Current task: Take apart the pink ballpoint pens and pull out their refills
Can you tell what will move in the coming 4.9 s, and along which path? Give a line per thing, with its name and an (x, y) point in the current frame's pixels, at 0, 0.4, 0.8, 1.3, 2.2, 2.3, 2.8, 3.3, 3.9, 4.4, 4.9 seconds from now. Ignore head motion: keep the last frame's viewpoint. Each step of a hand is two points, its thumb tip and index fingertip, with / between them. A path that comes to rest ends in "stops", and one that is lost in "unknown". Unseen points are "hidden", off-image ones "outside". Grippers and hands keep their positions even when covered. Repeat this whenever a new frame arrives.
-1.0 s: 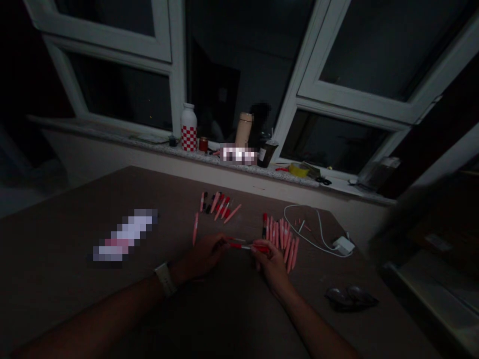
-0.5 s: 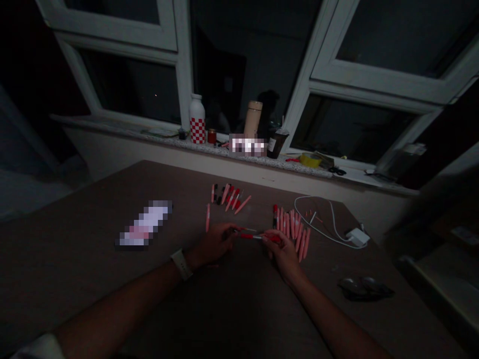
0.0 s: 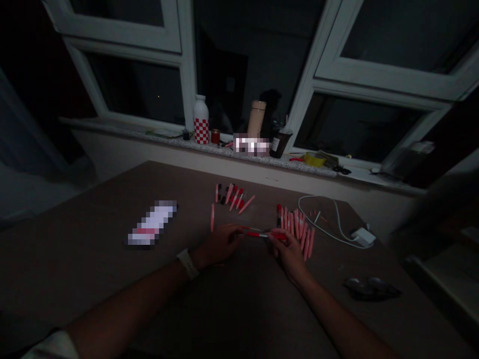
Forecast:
pen with red grip and red cap: (265, 235) (265, 236) (266, 237) (284, 232) (298, 235) (296, 235) (284, 236) (283, 236) (276, 236) (269, 236) (268, 237)
left hand: (243, 236)/(245, 236) (245, 241)/(248, 238) (248, 247)/(252, 245) (246, 246)/(248, 246) (245, 246)/(243, 245) (245, 246)/(244, 245) (244, 246)/(245, 245) (244, 244)/(247, 242) (244, 241)/(250, 237) (247, 239)/(250, 236) (245, 234)/(250, 232)
right hand: (270, 235)/(272, 232) (271, 235)/(275, 231) (271, 237)/(278, 229) (288, 229)/(293, 232) (306, 229)/(308, 230) unknown

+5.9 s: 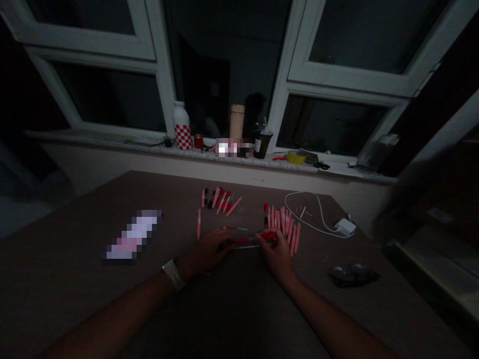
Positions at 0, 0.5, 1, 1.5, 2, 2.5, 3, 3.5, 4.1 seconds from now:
pen with red grip and red cap: (255, 237) (261, 237) (261, 239) (262, 238) (260, 242) (262, 243) (266, 234) (264, 233) (260, 241)
right hand: (258, 234)/(263, 233) (262, 233)/(267, 229) (265, 233)/(268, 229) (265, 234)/(269, 231) (264, 237)/(267, 232) (264, 236)/(268, 230) (268, 232)/(274, 228) (265, 232)/(271, 228) (261, 233)/(267, 236)

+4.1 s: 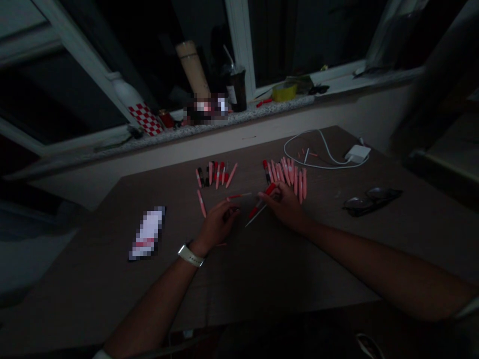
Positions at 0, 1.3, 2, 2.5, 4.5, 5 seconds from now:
pen with red grip and red cap: (262, 200) (257, 207) (245, 199) (254, 189) (244, 191) (244, 191)
thin white pen refill: (256, 215) (256, 215) (256, 215) (234, 205) (231, 208) (237, 201)
left hand: (238, 211)/(240, 207) (236, 211)/(239, 209) (230, 205)/(233, 205) (229, 207)/(234, 206) (233, 213)/(232, 201) (234, 212)/(233, 199)
right hand: (260, 193)/(268, 193) (254, 198)/(263, 200) (236, 188)/(244, 191) (248, 178)/(254, 184) (259, 177)/(261, 173) (258, 188)/(264, 191)

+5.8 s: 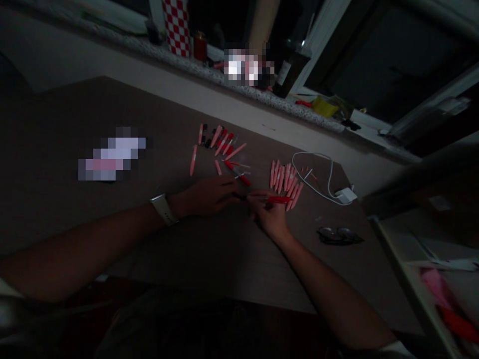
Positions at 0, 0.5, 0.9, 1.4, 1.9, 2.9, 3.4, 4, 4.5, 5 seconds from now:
pen with black grip and red cap: (266, 198) (261, 196) (260, 194) (262, 192) (266, 190) (262, 192) (278, 187) (273, 188) (263, 193) (260, 194)
left hand: (238, 201)/(242, 198) (236, 194)/(233, 195) (232, 185)/(227, 192) (233, 193)/(236, 191) (233, 194)/(235, 191) (234, 201)/(242, 197) (233, 198)/(239, 194) (233, 196)/(236, 194) (234, 196)/(239, 191) (233, 200)/(237, 197)
right hand: (248, 198)/(249, 197) (255, 193)/(251, 195) (255, 193)/(252, 191) (259, 189)/(257, 192) (267, 185)/(263, 193) (259, 191)/(257, 191) (280, 183)/(276, 192) (270, 185)/(270, 190) (255, 193)/(259, 194) (251, 195)/(255, 194)

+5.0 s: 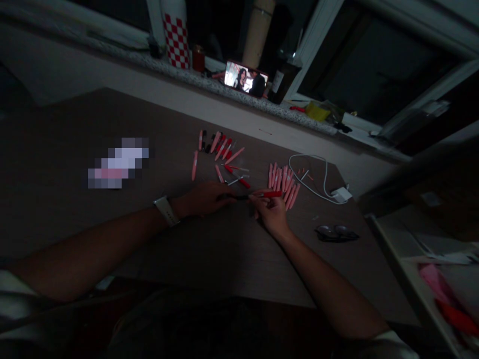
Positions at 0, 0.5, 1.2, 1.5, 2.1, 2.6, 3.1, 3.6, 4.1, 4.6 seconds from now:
left hand: (234, 202)/(237, 199) (234, 202)/(237, 200) (235, 202)/(240, 197) (234, 201)/(238, 199) (234, 199)/(237, 196) (234, 197)/(238, 194) (234, 194)/(237, 192) (232, 189)/(233, 187) (232, 193)/(232, 191) (234, 191)/(235, 187)
right hand: (251, 197)/(254, 195) (251, 197)/(253, 195) (256, 196)/(258, 194) (257, 195)/(259, 194) (258, 195)/(260, 194) (259, 194)/(260, 193) (259, 194)/(263, 194) (250, 202)/(252, 196) (247, 203)/(248, 196) (264, 191)/(265, 196)

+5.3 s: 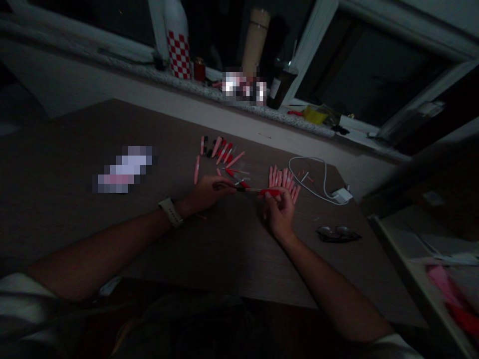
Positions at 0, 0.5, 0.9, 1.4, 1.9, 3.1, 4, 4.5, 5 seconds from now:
pen with black grip and red cap: (257, 190) (256, 189) (253, 190) (248, 188) (248, 193) stops
left hand: (235, 191)/(235, 188) (234, 188)/(234, 186) (233, 186)/(234, 185) (232, 181)/(233, 179) (234, 186)/(232, 190) (232, 184)/(231, 184) (233, 182)/(233, 183) (234, 185)/(227, 184) (233, 187)/(228, 185)
right hand: (267, 193)/(271, 192) (266, 193)/(271, 188) (264, 191)/(269, 188) (264, 189)/(264, 205) (263, 189)/(261, 206) (253, 199)/(256, 194) (258, 194)/(254, 201) (259, 193)/(255, 202) (259, 194)/(257, 204)

